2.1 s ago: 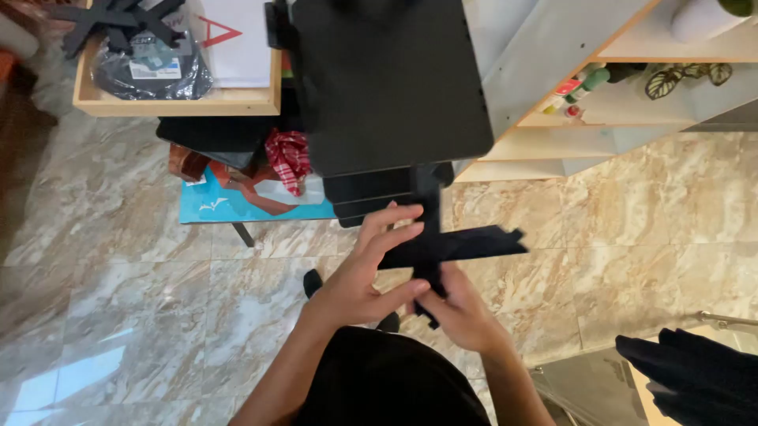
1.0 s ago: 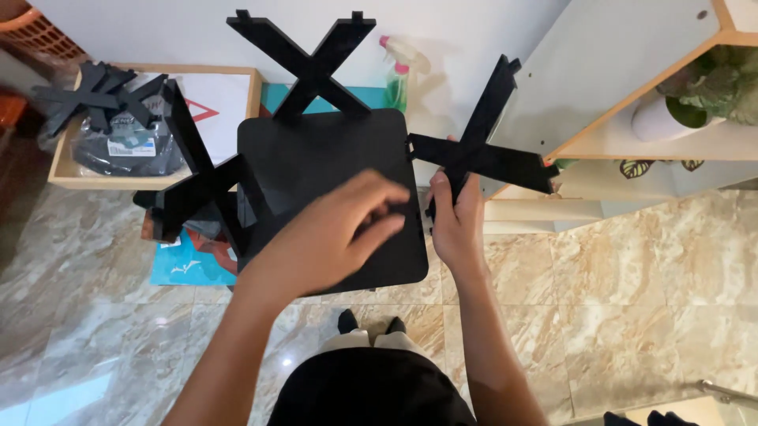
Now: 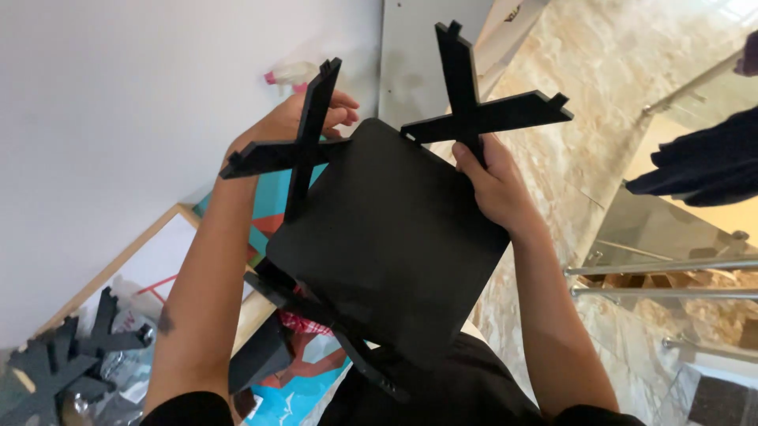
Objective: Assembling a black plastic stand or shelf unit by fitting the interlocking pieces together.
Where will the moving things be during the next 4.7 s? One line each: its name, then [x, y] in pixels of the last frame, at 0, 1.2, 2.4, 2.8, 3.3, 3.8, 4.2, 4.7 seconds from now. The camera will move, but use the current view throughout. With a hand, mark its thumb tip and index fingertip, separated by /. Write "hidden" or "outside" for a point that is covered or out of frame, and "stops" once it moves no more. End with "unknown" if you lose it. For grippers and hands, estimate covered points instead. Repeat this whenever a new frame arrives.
black X-shaped plastic support: [469, 121] [471, 135] [447, 131] [454, 137] [441, 144] [449, 133] [447, 136] [455, 128]
left hand: [343, 114]/[353, 108] [405, 121]/[416, 129] [407, 136]/[422, 129] [414, 131]/[428, 127] [405, 138]/[414, 129] [407, 130]/[420, 126] [407, 135]/[419, 130] [393, 118]/[396, 132]
right hand: [458, 147]/[458, 147] [456, 150]/[460, 157] [449, 163]/[450, 152] [469, 177]/[475, 170] [488, 168]/[480, 170] [470, 173]/[456, 173] [444, 168]/[452, 130] [416, 129]/[419, 119]

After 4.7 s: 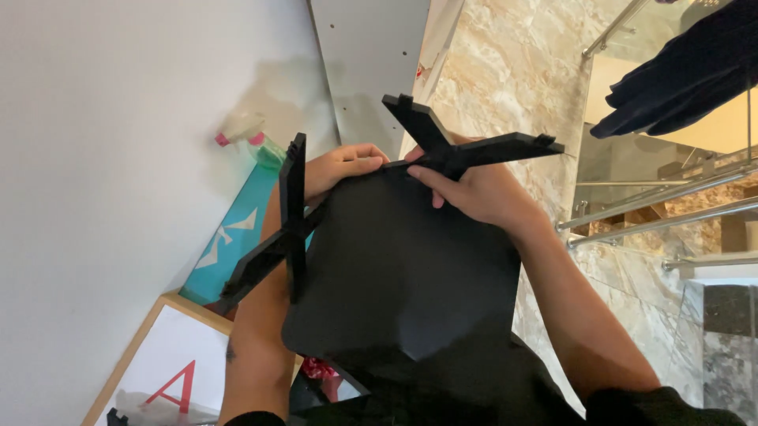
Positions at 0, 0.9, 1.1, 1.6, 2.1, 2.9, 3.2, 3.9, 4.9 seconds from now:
black X-shaped plastic support: [448, 157] [449, 161] [441, 164] [447, 174] [428, 175] [435, 137] [443, 126] [425, 130] [423, 185]
left hand: [378, 161]/[384, 171] [384, 166]/[393, 157] [383, 166]/[393, 160] [397, 172]/[399, 184] [379, 171]/[381, 166] [224, 227]/[231, 230] [321, 328]/[322, 308] [559, 243]/[552, 251] [549, 230]/[574, 282]
right hand: [414, 174]/[412, 162] [416, 173]/[415, 158] [412, 176]/[410, 161] [415, 189]/[411, 175] [412, 195]/[406, 169] [471, 173]/[463, 170] [478, 161]/[466, 154] [475, 160]/[451, 162] [498, 211]/[468, 186]

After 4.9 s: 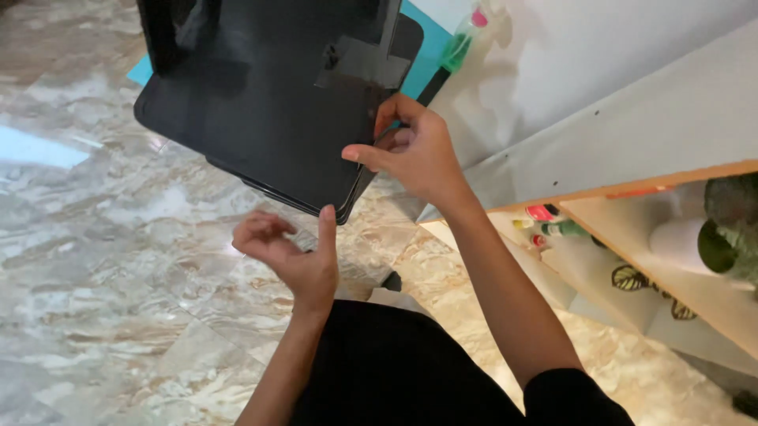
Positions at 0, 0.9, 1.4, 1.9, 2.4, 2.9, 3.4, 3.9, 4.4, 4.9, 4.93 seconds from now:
black X-shaped plastic support: [377, 65] [382, 90] [387, 98] [382, 101] [392, 97] [386, 106] [370, 94] [383, 95] [380, 88] [396, 98] [399, 99]
left hand: [325, 211]/[268, 218] [351, 209]/[363, 199] [362, 184]/[380, 164] [356, 185]/[396, 186] [352, 169]/[383, 155] [351, 152]/[379, 140] [327, 166]/[356, 165] [321, 167]/[358, 146] [339, 154]/[361, 169] [320, 175]/[335, 139] [325, 173]/[342, 149]
right hand: [349, 156]/[378, 136] [378, 166]/[377, 156] [398, 161]/[384, 146] [394, 168]/[403, 158] [398, 165]/[398, 150] [373, 178]/[353, 173] [370, 164]/[362, 165] [369, 169]/[364, 168] [371, 160]/[362, 160] [378, 171]/[367, 172] [380, 173]/[364, 174]

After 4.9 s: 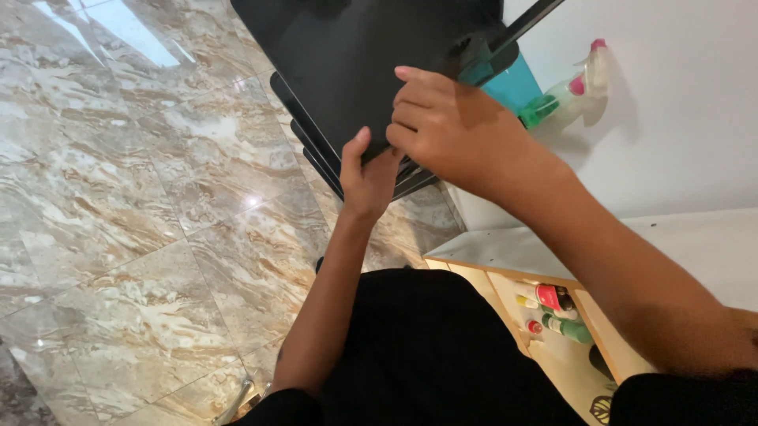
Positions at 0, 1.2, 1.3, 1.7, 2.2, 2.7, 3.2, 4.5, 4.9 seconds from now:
black X-shaped plastic support: [468, 76] [493, 67] [494, 71] [509, 77] [503, 88] [495, 77] [499, 75] [488, 74] [495, 76]
left hand: [361, 133]/[387, 120] [384, 139]/[402, 125] [380, 138]/[398, 120] [375, 133]/[395, 115] [535, 125]/[498, 72] [541, 79]/[530, 72] [539, 78]/[534, 71] [531, 72]/[522, 55] [526, 81]/[517, 67]
right hand: [417, 138]/[403, 131] [455, 84]/[501, 26] [459, 88]/[510, 23] [504, 98]/[509, 46] [547, 77]/[496, 83] [521, 67]/[481, 61] [528, 67]/[486, 65] [509, 55]/[472, 57] [531, 63]/[481, 61]

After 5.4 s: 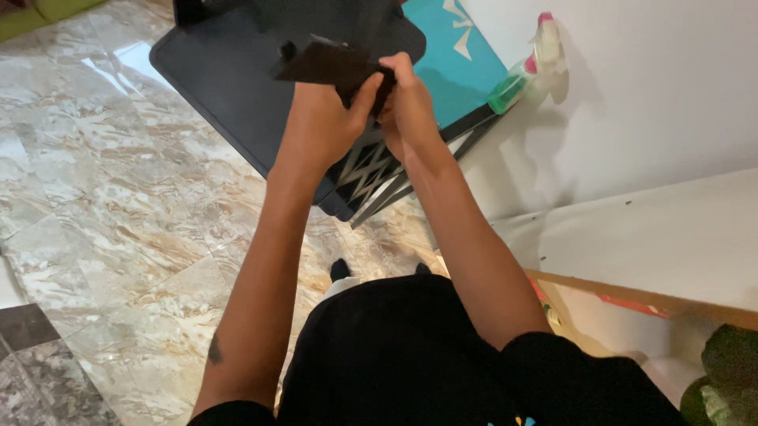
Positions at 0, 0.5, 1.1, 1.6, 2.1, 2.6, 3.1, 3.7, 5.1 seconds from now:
black X-shaped plastic support: [365, 71] [377, 49] [364, 54] [391, 69] [420, 100] [406, 100] [393, 84] [373, 98] [350, 59]
left hand: [376, 87]/[362, 74] [385, 55]/[400, 17] [383, 58]/[399, 51] [403, 80]/[411, 58] [333, 178]/[335, 155] [325, 150]/[337, 147] [318, 144]/[327, 147] [309, 152]/[323, 138] [317, 114]/[339, 97]
right hand: [389, 56]/[371, 70] [364, 135]/[369, 116] [325, 148]/[325, 133] [353, 152]/[383, 137] [380, 134]/[387, 125] [366, 134]/[381, 152] [349, 127]/[365, 145] [360, 143]/[413, 132] [322, 97]/[317, 99]

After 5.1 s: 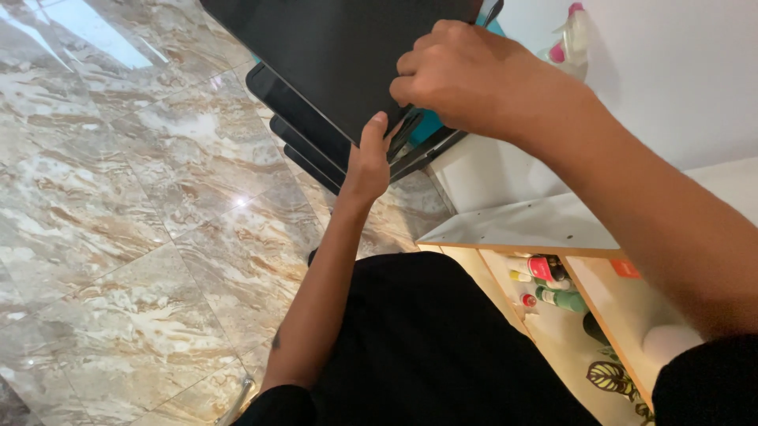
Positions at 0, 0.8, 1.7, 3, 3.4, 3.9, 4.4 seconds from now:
black X-shaped plastic support: [462, 50] [462, 47] [501, 108] [489, 113] [469, 112] [459, 112] [476, 130]
left hand: [379, 118]/[391, 97] [370, 110]/[386, 97] [458, 195]/[452, 145] [438, 163]/[428, 141] [446, 166]/[440, 139] [386, 187]/[381, 163] [421, 193]/[406, 172]
right hand: [429, 95]/[422, 98] [426, 93]/[422, 95] [493, 142]/[548, 109] [468, 166]/[475, 112] [502, 113]/[514, 87] [419, 180]/[441, 129] [421, 181]/[467, 109]

